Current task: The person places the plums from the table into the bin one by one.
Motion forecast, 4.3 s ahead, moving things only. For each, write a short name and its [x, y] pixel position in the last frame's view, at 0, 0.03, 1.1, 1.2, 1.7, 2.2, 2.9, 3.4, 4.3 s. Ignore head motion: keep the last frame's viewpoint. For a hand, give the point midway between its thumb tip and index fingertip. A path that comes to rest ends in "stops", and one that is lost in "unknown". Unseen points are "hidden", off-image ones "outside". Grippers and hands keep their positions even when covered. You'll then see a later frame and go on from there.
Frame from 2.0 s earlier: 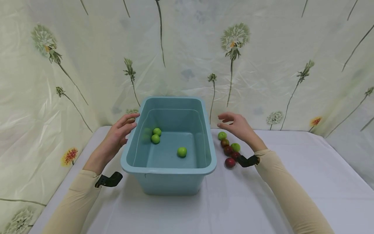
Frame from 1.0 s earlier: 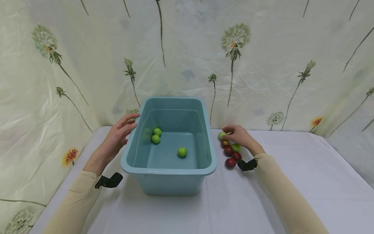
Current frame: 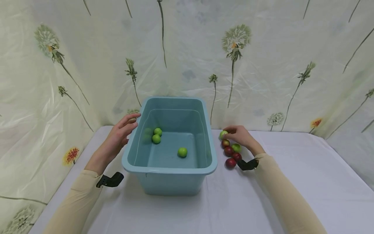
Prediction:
green plum: [224, 135] [224, 135] [224, 122] [224, 120] [221, 111] [213, 105] [190, 103] [176, 116] [169, 154]
right hand: [229, 133] [229, 133] [230, 120] [230, 119] [227, 110] [220, 104] [198, 102] [183, 115] [180, 123]

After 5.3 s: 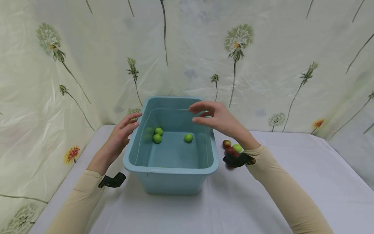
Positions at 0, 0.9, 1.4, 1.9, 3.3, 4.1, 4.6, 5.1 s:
red and yellow plum: [227, 144] [227, 144] [227, 144] [227, 144] [226, 144] [227, 139] [225, 136] [226, 130]
right hand: [199, 115] [223, 115] [230, 120] [231, 127] [231, 142] [232, 137] [230, 134] [231, 128]

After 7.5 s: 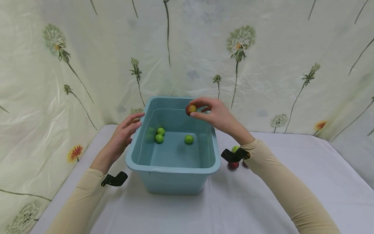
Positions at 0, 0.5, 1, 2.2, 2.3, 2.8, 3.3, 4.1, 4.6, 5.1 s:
red and yellow plum: [191, 110] [182, 117] [179, 123] [193, 156] stops
right hand: [197, 110] [188, 118] [185, 124] [205, 115] [208, 115] [222, 118] [232, 125] [240, 135] [243, 144] [242, 147]

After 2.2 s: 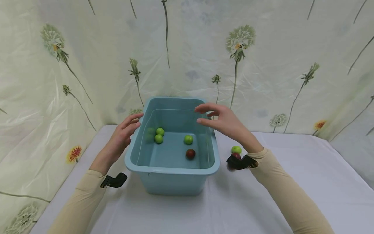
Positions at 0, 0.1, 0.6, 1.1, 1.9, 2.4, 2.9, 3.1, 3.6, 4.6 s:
green plum: [236, 150] [236, 150] [236, 150] [236, 150] [236, 150] [236, 150] [235, 149] [235, 149] [235, 148] [232, 139]
right hand: [204, 115] [207, 115] [221, 119] [231, 125] [239, 135] [242, 144] [241, 147] [241, 148] [241, 146] [238, 138]

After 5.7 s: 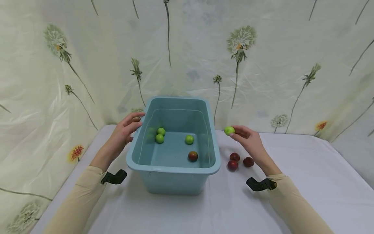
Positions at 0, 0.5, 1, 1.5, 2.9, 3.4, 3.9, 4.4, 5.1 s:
green plum: [229, 131] [229, 125] [227, 113] [221, 105] [185, 110] [177, 118] [177, 132] [158, 145] [158, 145]
right hand: [236, 130] [236, 124] [235, 114] [230, 106] [193, 110] [185, 119] [185, 123] [186, 122] [195, 121]

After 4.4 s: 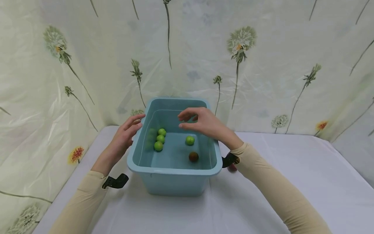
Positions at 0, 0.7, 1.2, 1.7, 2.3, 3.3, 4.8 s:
right hand: [186, 123] [195, 122] [210, 120] [225, 125] [242, 134] [253, 152] [253, 159]

